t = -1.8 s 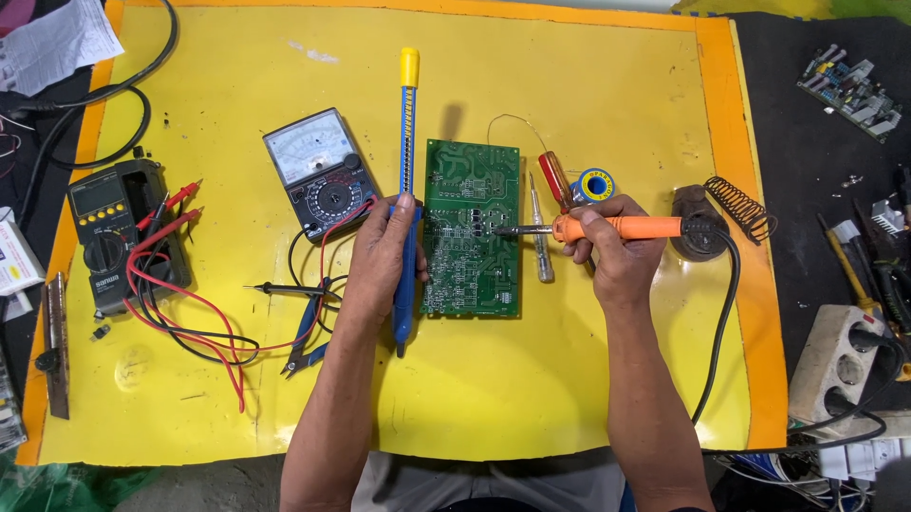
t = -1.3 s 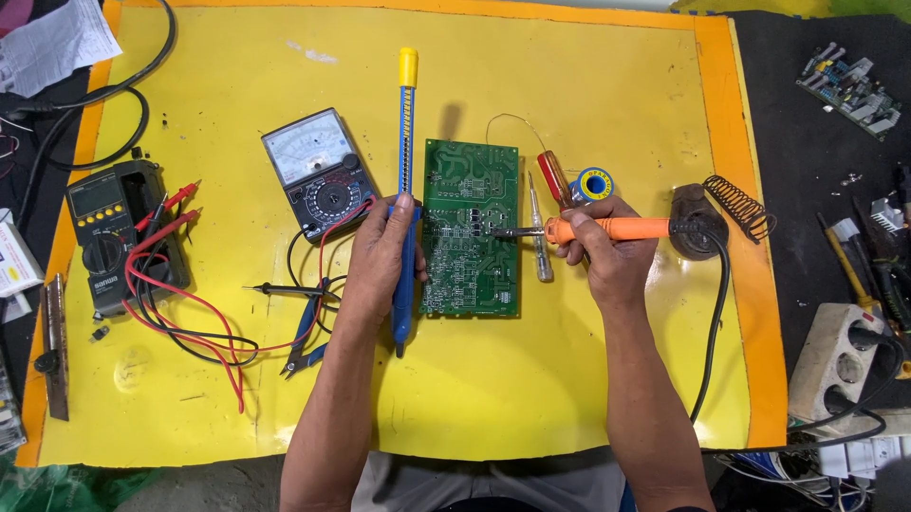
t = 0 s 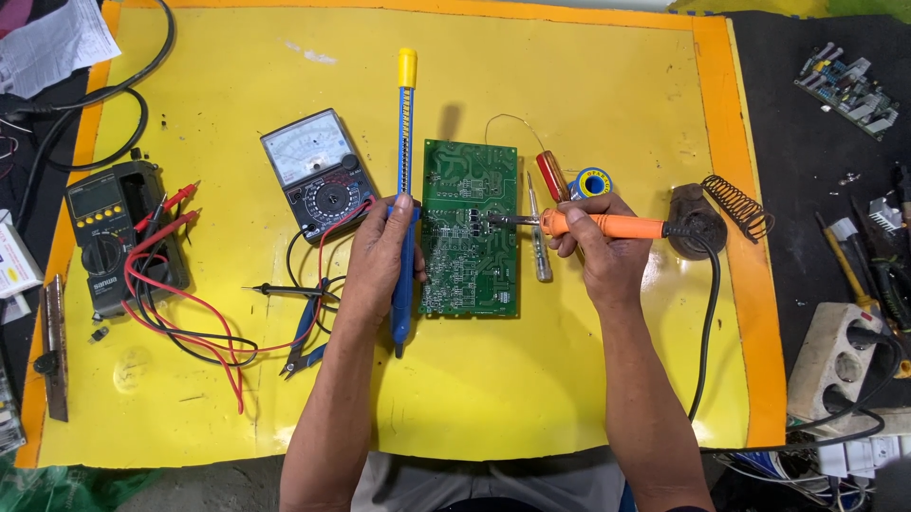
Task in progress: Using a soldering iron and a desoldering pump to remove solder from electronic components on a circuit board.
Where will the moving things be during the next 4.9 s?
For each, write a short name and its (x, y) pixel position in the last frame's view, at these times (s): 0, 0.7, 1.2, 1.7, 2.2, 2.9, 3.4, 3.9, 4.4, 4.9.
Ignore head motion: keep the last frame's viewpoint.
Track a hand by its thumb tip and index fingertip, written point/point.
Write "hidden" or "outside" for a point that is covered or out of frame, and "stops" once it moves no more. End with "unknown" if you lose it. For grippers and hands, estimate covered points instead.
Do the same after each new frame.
blue and yellow desoldering pump: (403, 202) (404, 202) (403, 202) (419, 211) (410, 207) stops
green circuit board: (471, 228) (471, 228) (471, 228) (494, 248) (495, 248) (495, 248) (495, 248) (490, 241) stops
left hand: (405, 198)/(420, 206) (405, 197)/(420, 206) (406, 197)/(421, 205) (421, 202)/(437, 214) (411, 196)/(426, 206) (411, 196)/(427, 207) (411, 198)/(427, 206) stops

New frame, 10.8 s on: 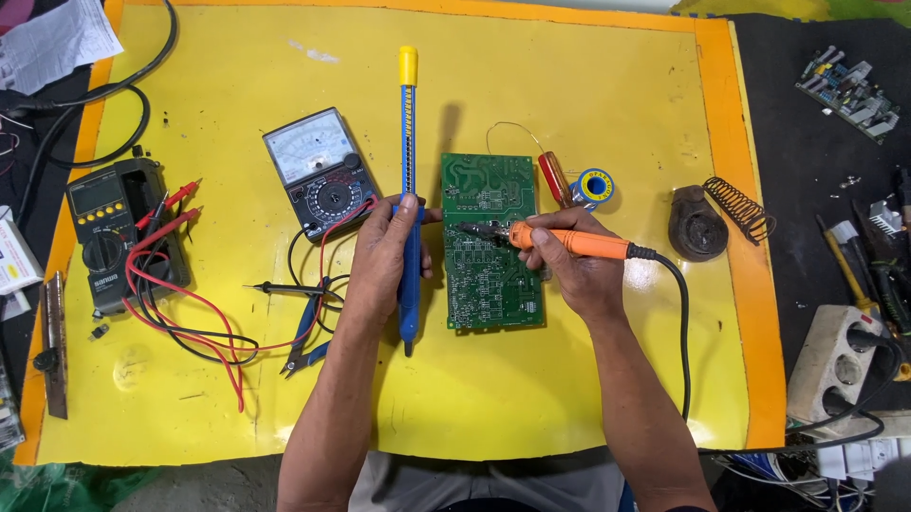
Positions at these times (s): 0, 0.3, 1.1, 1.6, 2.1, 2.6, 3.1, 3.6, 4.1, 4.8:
orange soldering iron: (568, 242) (568, 243) (568, 243) (563, 245) (594, 238) (589, 237) stops
right hand: (536, 234)/(528, 222) (534, 236)/(527, 225) (534, 237)/(528, 225) (528, 241)/(521, 229) (560, 224)/(551, 218) (557, 227)/(552, 222) (555, 228)/(549, 223) stops

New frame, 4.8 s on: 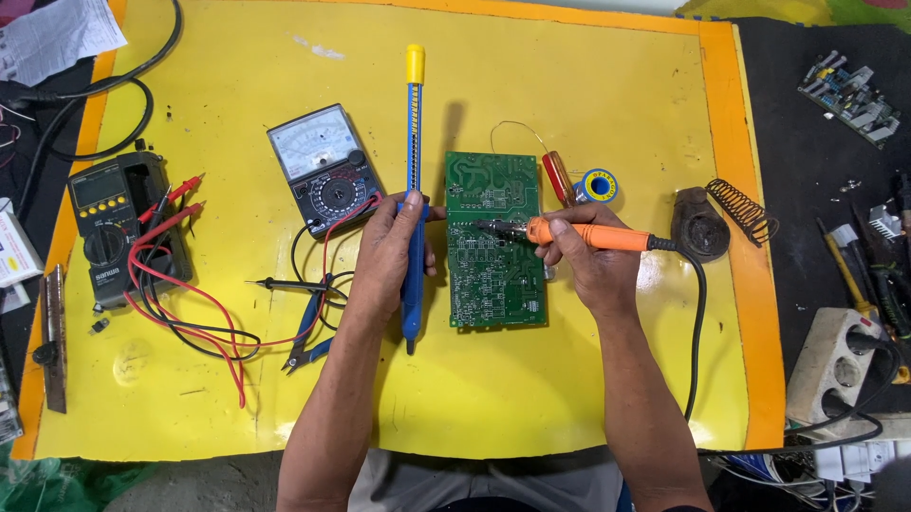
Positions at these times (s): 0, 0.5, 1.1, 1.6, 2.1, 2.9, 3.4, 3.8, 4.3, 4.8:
orange soldering iron: (588, 235) (582, 238) (577, 239) (575, 239) (570, 241) stops
right hand: (554, 226)/(547, 220) (550, 230)/(544, 222) (544, 231)/(537, 220) (543, 231)/(537, 222) (538, 234)/(532, 222) (535, 237)/(528, 225) stops

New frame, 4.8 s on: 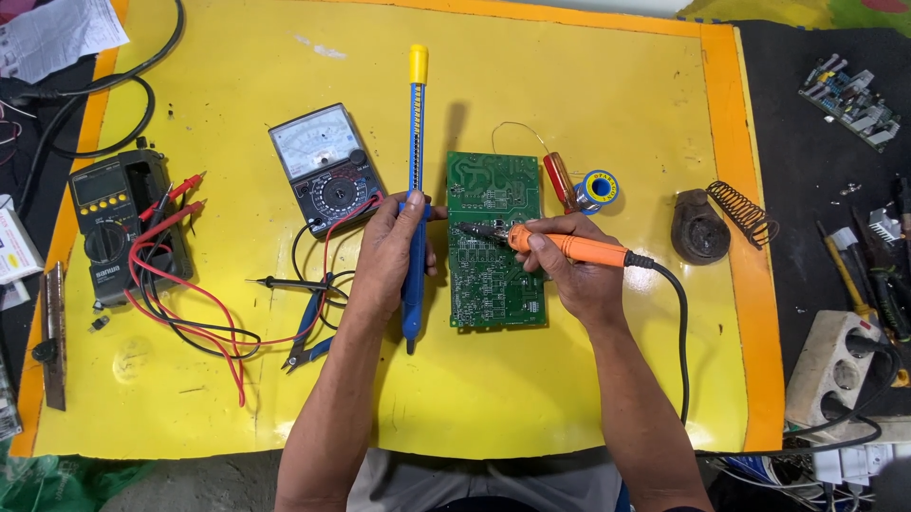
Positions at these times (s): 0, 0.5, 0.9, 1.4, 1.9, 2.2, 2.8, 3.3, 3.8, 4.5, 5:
orange soldering iron: (567, 246) (565, 245) (567, 244) (573, 244) (569, 245) (591, 245) (610, 244) (599, 240) (590, 246) (589, 249) (603, 246)
left hand: (418, 192)/(429, 199) (417, 192)/(428, 201) (418, 192)/(429, 200) (417, 192)/(428, 200) (416, 192)/(427, 201) (413, 190)/(426, 200) (409, 191)/(423, 204) (445, 238)/(429, 212) stops
right hand: (533, 242)/(528, 229) (532, 241)/(527, 229) (535, 240)/(529, 228) (538, 240)/(533, 226) (535, 242)/(530, 229) (556, 234)/(549, 228) (574, 230)/(568, 232) (567, 228)/(561, 223) (557, 235)/(553, 231) (556, 237)/(553, 233) (570, 232)/(564, 229)

